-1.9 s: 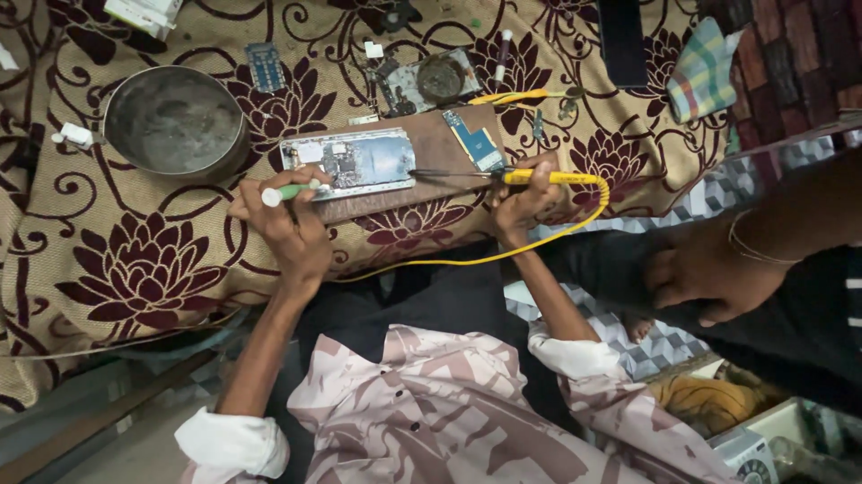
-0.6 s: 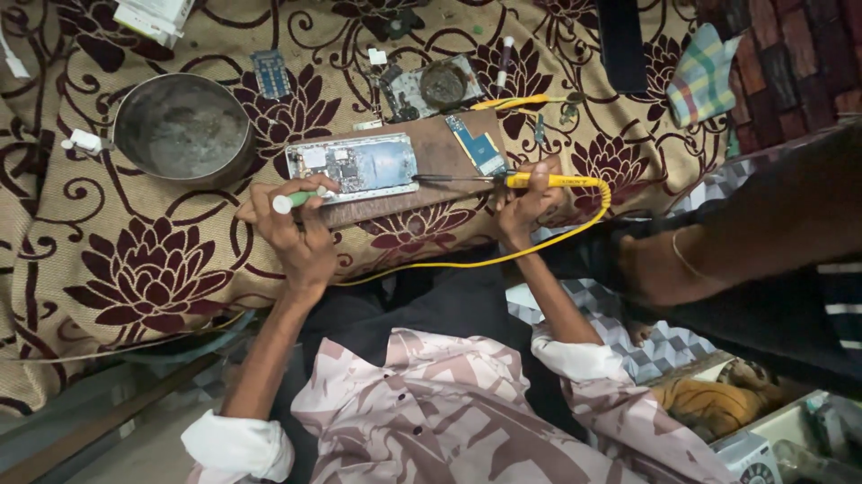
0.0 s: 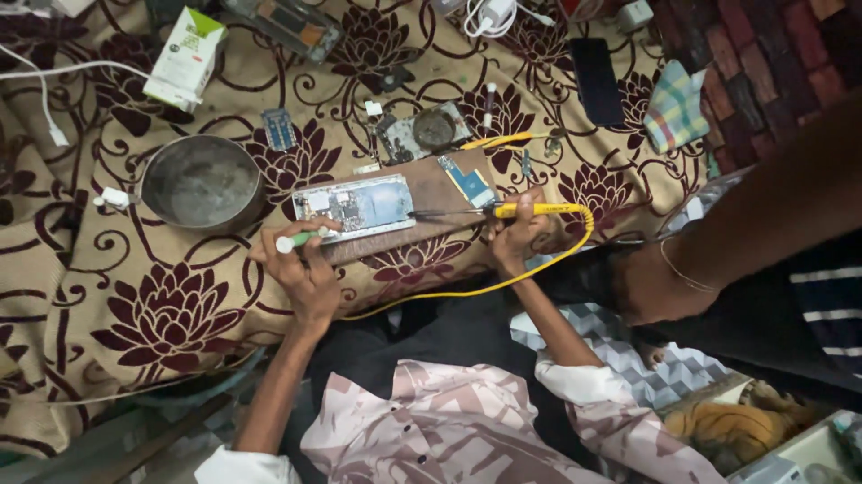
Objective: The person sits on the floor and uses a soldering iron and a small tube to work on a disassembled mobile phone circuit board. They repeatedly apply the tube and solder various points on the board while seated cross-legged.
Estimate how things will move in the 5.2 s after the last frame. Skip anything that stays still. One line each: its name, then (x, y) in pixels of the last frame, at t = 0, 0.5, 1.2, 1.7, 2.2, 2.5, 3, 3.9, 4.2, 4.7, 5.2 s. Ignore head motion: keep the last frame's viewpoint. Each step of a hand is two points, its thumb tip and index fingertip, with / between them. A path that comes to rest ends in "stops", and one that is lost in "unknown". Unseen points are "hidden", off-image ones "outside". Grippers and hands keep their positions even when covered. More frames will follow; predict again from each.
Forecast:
yellow soldering iron: (508, 210) (519, 198) (512, 152) (513, 151) (514, 148) (515, 148) (508, 142) (514, 210) (507, 213) stops
left hand: (313, 230)/(318, 228) (317, 235)/(323, 225) (327, 232)/(337, 228) (330, 234)/(339, 233) (328, 233)/(334, 233) (329, 230)/(335, 227) (328, 231)/(333, 230) (314, 230)/(318, 234) stops
right hand: (527, 197)/(514, 205) (541, 183)/(518, 187) (521, 140)/(515, 152) (515, 141)/(510, 150) (522, 137)/(511, 149) (523, 138)/(510, 143) (508, 136)/(505, 144) (548, 202)/(519, 205) (543, 202)/(513, 205) (535, 203)/(513, 210) (528, 198)/(511, 207)

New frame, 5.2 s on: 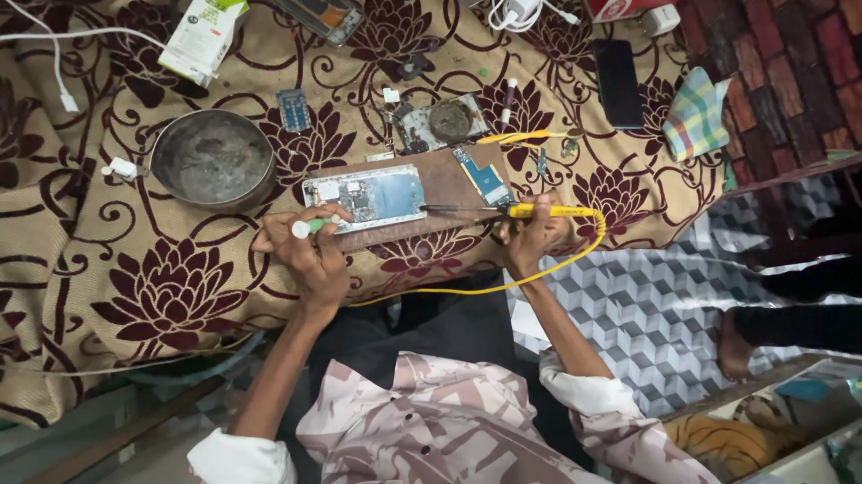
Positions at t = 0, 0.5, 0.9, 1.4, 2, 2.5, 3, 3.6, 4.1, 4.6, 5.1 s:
yellow soldering iron: (521, 210) (518, 207) (496, 200) (487, 196) (481, 193) (484, 188) (478, 187) (475, 181) (476, 184) (504, 200) (521, 218)
right hand: (546, 197)/(528, 205) (540, 189)/(524, 204) (503, 181)/(500, 198) (468, 184)/(483, 205) (471, 174)/(477, 173) (457, 175)/(472, 184) (469, 191)/(465, 186) (457, 163)/(473, 191) (451, 174)/(463, 186) (507, 179)/(503, 200) (535, 204)/(535, 206)

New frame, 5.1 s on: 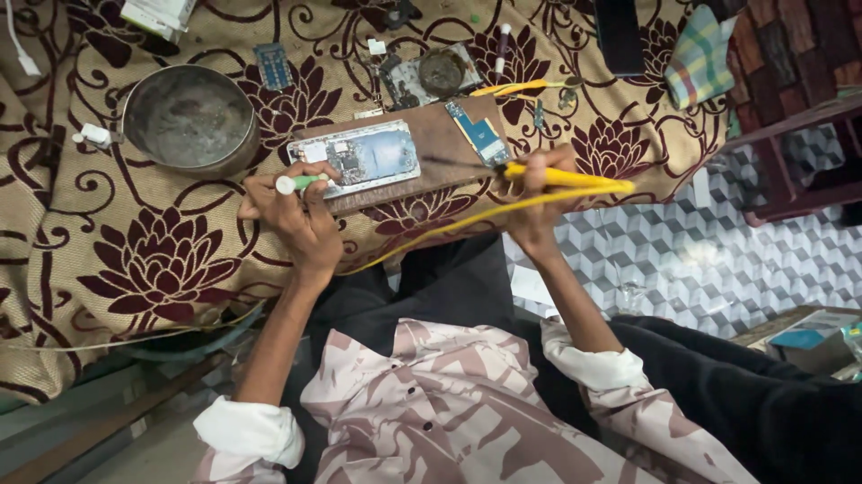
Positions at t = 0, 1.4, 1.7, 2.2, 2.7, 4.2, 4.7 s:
yellow soldering iron: (523, 172) (507, 88) (512, 84) (529, 84) (526, 76) (519, 94) (514, 99)
small round flux tin: (442, 71) (442, 71) (446, 70) (468, 68) (462, 67) (443, 74) (442, 79)
right hand: (537, 156)/(537, 159) (509, 81)/(505, 85) (512, 77)/(511, 83) (532, 63)/(526, 88) (531, 64)/(523, 76) (533, 82)/(520, 89) (515, 89)/(505, 94)

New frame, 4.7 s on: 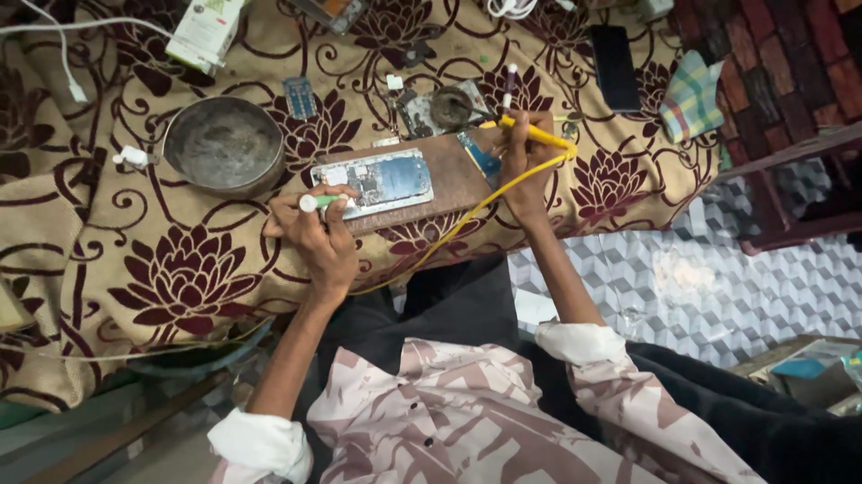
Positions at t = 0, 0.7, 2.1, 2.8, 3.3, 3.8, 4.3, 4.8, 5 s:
yellow soldering iron: (519, 125) (514, 128) (502, 128) (501, 183) (486, 195) (482, 197) (479, 200) (476, 202) (475, 195)
right hand: (519, 116)/(509, 120) (521, 118)/(509, 122) (505, 121)/(494, 122) (528, 176)/(505, 175) (512, 191)/(504, 188) (506, 198)/(500, 191) (506, 196)/(499, 191) (499, 197)/(495, 197) (495, 185)/(492, 187)

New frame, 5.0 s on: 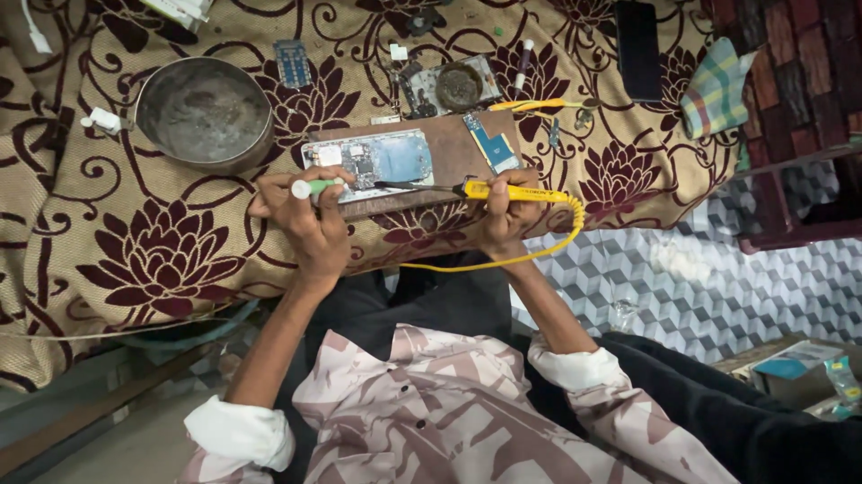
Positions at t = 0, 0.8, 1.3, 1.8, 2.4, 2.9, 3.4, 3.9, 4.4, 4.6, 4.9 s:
yellow soldering iron: (478, 190) (464, 176) (464, 167) (456, 172) (460, 189) (494, 182) (490, 184) (485, 183) (472, 182) (454, 187) (446, 184)
right hand: (501, 181)/(498, 181) (434, 157)/(450, 163) (438, 173)/(446, 156) (433, 171)/(441, 170) (458, 174)/(470, 182) (527, 172)/(514, 174) (522, 171)/(513, 175) (510, 176)/(508, 177) (488, 171)/(498, 174) (458, 171)/(474, 184) (449, 169)/(466, 184)

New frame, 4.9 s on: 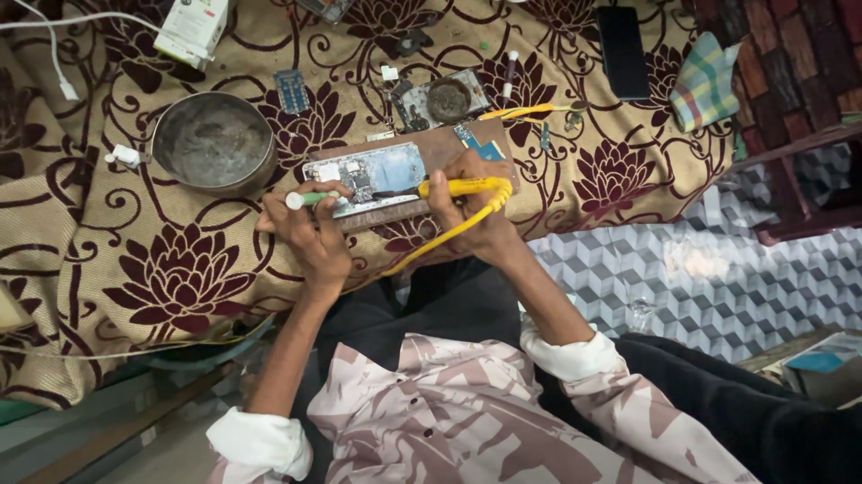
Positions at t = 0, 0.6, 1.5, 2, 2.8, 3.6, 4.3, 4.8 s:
yellow soldering iron: (434, 188) (438, 198) (522, 126) (515, 119) (521, 123) (520, 111) (517, 112) (512, 117)
right hand: (435, 174)/(453, 186) (432, 176)/(431, 187) (526, 112)/(518, 125) (516, 110)/(509, 112) (538, 105)/(521, 116) (540, 90)/(521, 103) (529, 104)/(516, 106) (519, 111)/(508, 108)

